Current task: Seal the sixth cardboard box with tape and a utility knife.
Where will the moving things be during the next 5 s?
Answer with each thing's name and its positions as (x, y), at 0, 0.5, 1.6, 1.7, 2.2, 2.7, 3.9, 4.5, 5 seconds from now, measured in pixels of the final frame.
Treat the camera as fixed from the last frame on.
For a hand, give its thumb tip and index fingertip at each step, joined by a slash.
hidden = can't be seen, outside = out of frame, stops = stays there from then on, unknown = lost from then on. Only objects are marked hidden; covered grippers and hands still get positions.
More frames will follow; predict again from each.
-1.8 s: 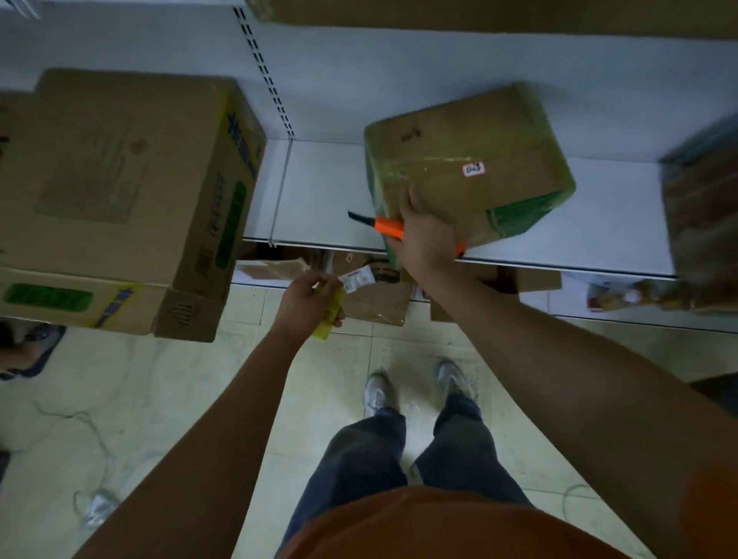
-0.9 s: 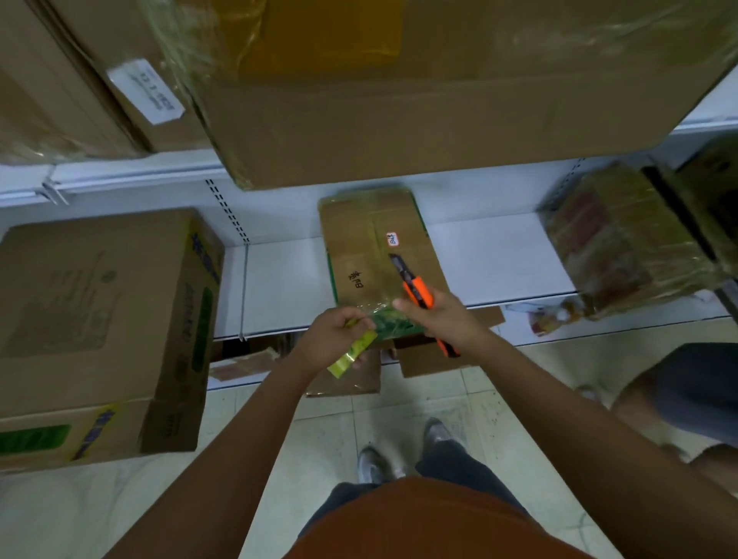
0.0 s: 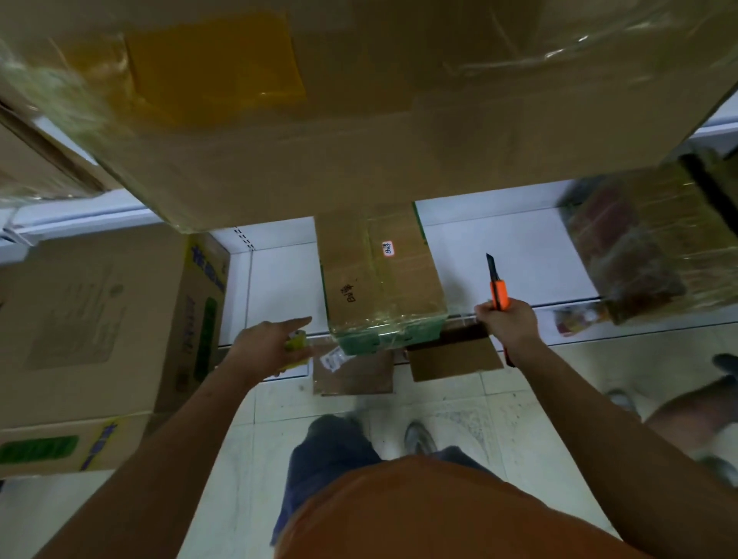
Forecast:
small green and brown cardboard box: (378, 274) (378, 274) (393, 270) (394, 271) (403, 268) (398, 266) (376, 279) stops
orange utility knife: (500, 300) (481, 296) (492, 279) (494, 287) (462, 312) (421, 329) (417, 356) (387, 366) (403, 423)
yellow-green tape roll: (293, 345) (302, 335) (356, 347) (359, 346) (375, 352) (377, 355) (338, 367) (334, 369) (309, 358)
left hand: (314, 346)/(310, 313) (326, 333)/(317, 308) (375, 337)/(356, 326) (377, 338)/(358, 329) (396, 339)/(376, 334) (392, 334)/(377, 329) (357, 354)/(359, 351) (353, 355)/(355, 353) (337, 343)/(334, 344)
right hand: (480, 306)/(482, 316) (460, 306)/(468, 313) (475, 267)/(471, 283) (473, 275)/(474, 288) (451, 296)/(447, 313) (405, 321)/(414, 326) (408, 359)/(417, 360) (379, 362)/(389, 370) (395, 423)/(405, 424)

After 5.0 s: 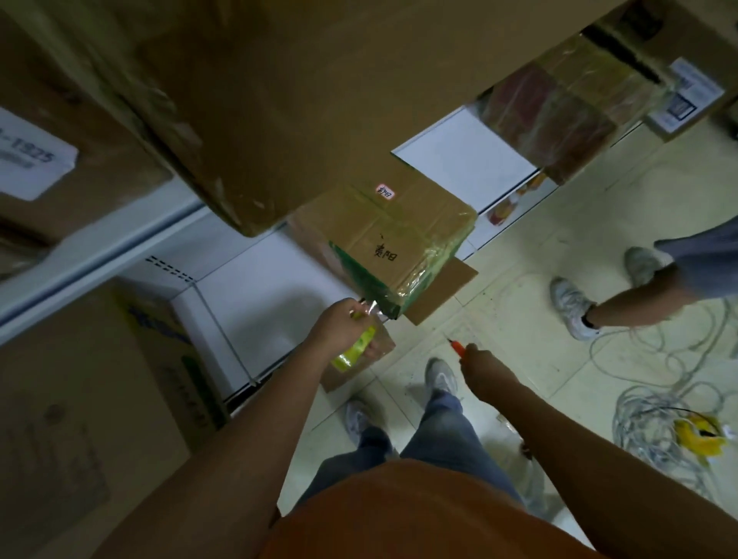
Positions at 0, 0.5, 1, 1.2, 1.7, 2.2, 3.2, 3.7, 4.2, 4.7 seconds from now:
small green and brown cardboard box: (384, 234) (384, 234) (390, 231) (385, 221) (394, 221) (370, 228) (353, 232) stops
orange utility knife: (464, 354) (421, 325) (393, 292) (384, 285) (418, 234) (453, 205) (540, 146) outside outside outside
yellow-green tape roll: (355, 347) (337, 340) (326, 344) (327, 350) (362, 340) (389, 320) (473, 244) (605, 131) (613, 79) (597, 61)
left hand: (377, 315)/(369, 319) (350, 311)/(345, 312) (334, 313)/(333, 314) (329, 317)/(329, 317) (368, 297)/(366, 301) (402, 278)/(400, 280) (513, 203)/(518, 197) (735, 61)/(737, 43) outside outside
right hand: (458, 357)/(463, 354) (416, 333)/(411, 317) (397, 294)/(386, 277) (394, 283)/(390, 279) (411, 237)/(416, 239) (440, 221)/(454, 226) (557, 147)/(546, 152) outside outside outside

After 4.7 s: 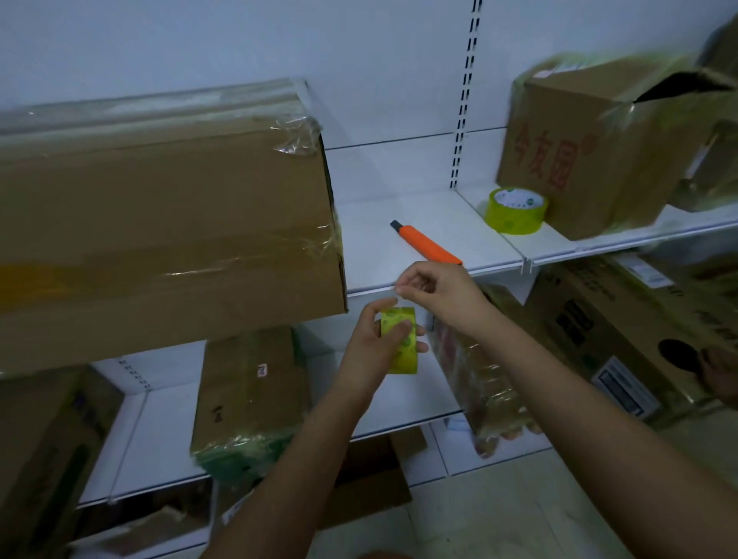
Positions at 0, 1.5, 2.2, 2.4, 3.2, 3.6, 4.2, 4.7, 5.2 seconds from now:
small green and brown cardboard box: (250, 401) (250, 401) (258, 393) (264, 398) (265, 417) (268, 430) (258, 463) (219, 419) (194, 500)
yellow-green tape roll: (399, 340) (387, 319) (394, 318) stops
left hand: (409, 317)/(402, 300) (375, 293)/(372, 288) (201, 457)/(180, 445) (198, 456)/(200, 448) (197, 476)/(194, 496) (222, 453)/(215, 471) (186, 452)/(195, 462) (73, 454)/(139, 445) (16, 529)/(99, 517)
right hand: (399, 292)/(399, 291) (391, 272)/(376, 263) (288, 423)/(298, 423) (292, 426)/(299, 424) (275, 454)/(297, 472) (293, 479)/(310, 407) (279, 402)/(283, 410) (240, 363)/(236, 378) (219, 391)/(222, 425)

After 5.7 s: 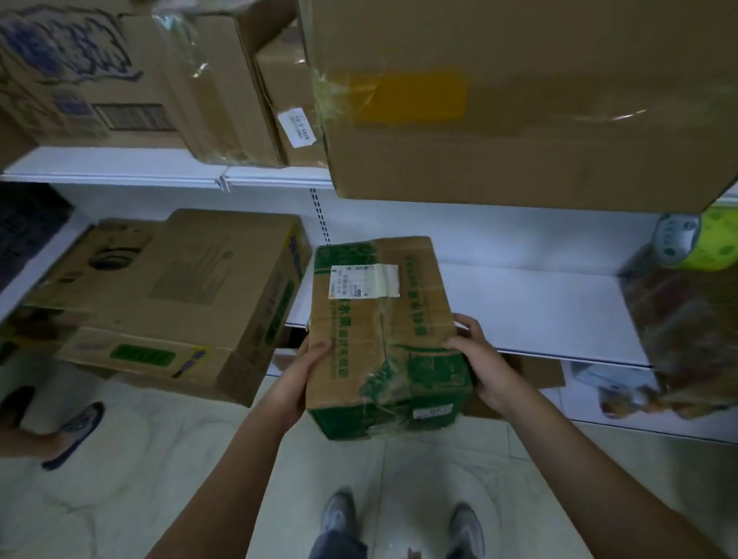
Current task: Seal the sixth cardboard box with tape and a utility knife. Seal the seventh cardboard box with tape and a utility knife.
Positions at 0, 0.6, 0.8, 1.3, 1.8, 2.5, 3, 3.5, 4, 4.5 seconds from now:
small green and brown cardboard box: (385, 337) (354, 317) (403, 301) (565, 297) (578, 306) (537, 302) stops
large noodle carton with green, blue and yellow print: (202, 302) (202, 302) (202, 302) (202, 302) (202, 302) (202, 302) (202, 302) (224, 306) (234, 300) (261, 285)
left hand: (333, 346)/(337, 338) (304, 326)/(309, 307) (354, 309)/(362, 287) (525, 293)/(525, 278) (548, 315)/(537, 303) (324, 369)/(318, 357) (105, 422)/(108, 408) (88, 389)/(58, 382) (59, 342)/(11, 315) (47, 338)/(51, 305)
right hand: (436, 341)/(444, 321) (383, 346)/(391, 314) (430, 331)/(453, 318) (610, 306)/(622, 293) (621, 333)/(633, 349) (375, 273)/(380, 249) (169, 399)/(188, 340) (202, 346)/(222, 349) (195, 245)/(220, 260) (218, 204)/(244, 214)

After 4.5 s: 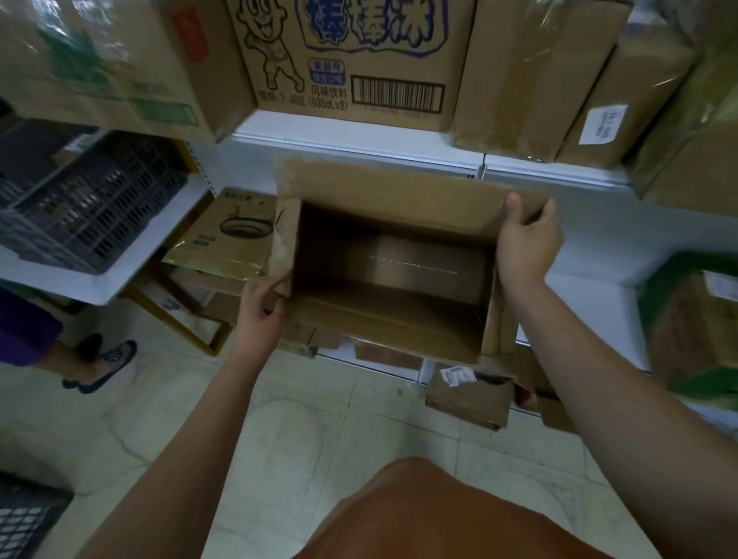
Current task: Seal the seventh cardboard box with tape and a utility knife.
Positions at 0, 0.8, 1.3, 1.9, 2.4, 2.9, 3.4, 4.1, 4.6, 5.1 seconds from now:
large noodle carton with green, blue and yellow print: (398, 274) (385, 270) (378, 273) (405, 272) (403, 268) (417, 263) (463, 263) (487, 261) (505, 290) (540, 291)
left hand: (280, 302)/(287, 269) (326, 280)/(314, 274) (345, 263)/(325, 247) (407, 249)/(381, 189) (400, 275)/(400, 218) (372, 227)/(356, 189) (412, 209)/(403, 178) (540, 248)/(517, 212) (500, 271)/(518, 254) (538, 225)/(551, 213)
right hand: (514, 193)/(520, 205) (485, 234)/(503, 221) (525, 267)/(474, 235) (510, 290)/(500, 243) (524, 255)/(569, 236) (553, 227)/(549, 227) (615, 221)/(628, 208) (606, 249)/(611, 237) (556, 309)/(577, 279) (608, 258)/(612, 238)

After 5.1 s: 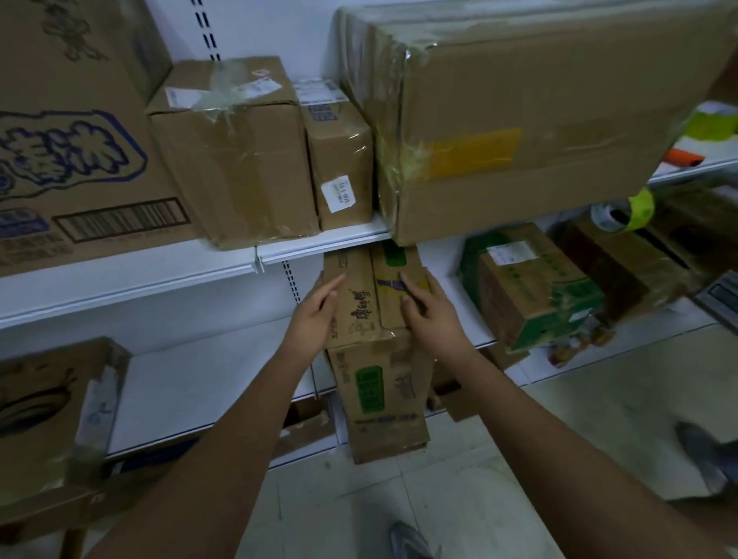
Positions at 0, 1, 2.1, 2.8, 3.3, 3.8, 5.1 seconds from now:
orange utility knife: (681, 158) (681, 158) (653, 140) (635, 262) (497, 304) (469, 318) (480, 306)
yellow-green tape roll: (623, 212) (623, 212) (667, 252) (546, 292) (416, 377) (333, 357) (401, 319)
large noodle carton with green, blue and yellow print: (378, 337) (387, 316) (387, 316) (387, 316) (387, 316) (391, 332) (332, 338)
left hand: (338, 291)/(345, 274) (604, 251)/(602, 240) (674, 218)/(683, 218) (556, 258)/(563, 269) (411, 326)/(430, 339) (333, 318)/(347, 326) (448, 304)/(442, 317)
right hand: (405, 297)/(402, 276) (694, 191)/(675, 175) (657, 149)/(643, 135) (616, 254)/(619, 268) (471, 304)/(467, 309) (439, 298)/(439, 306) (459, 299)/(464, 315)

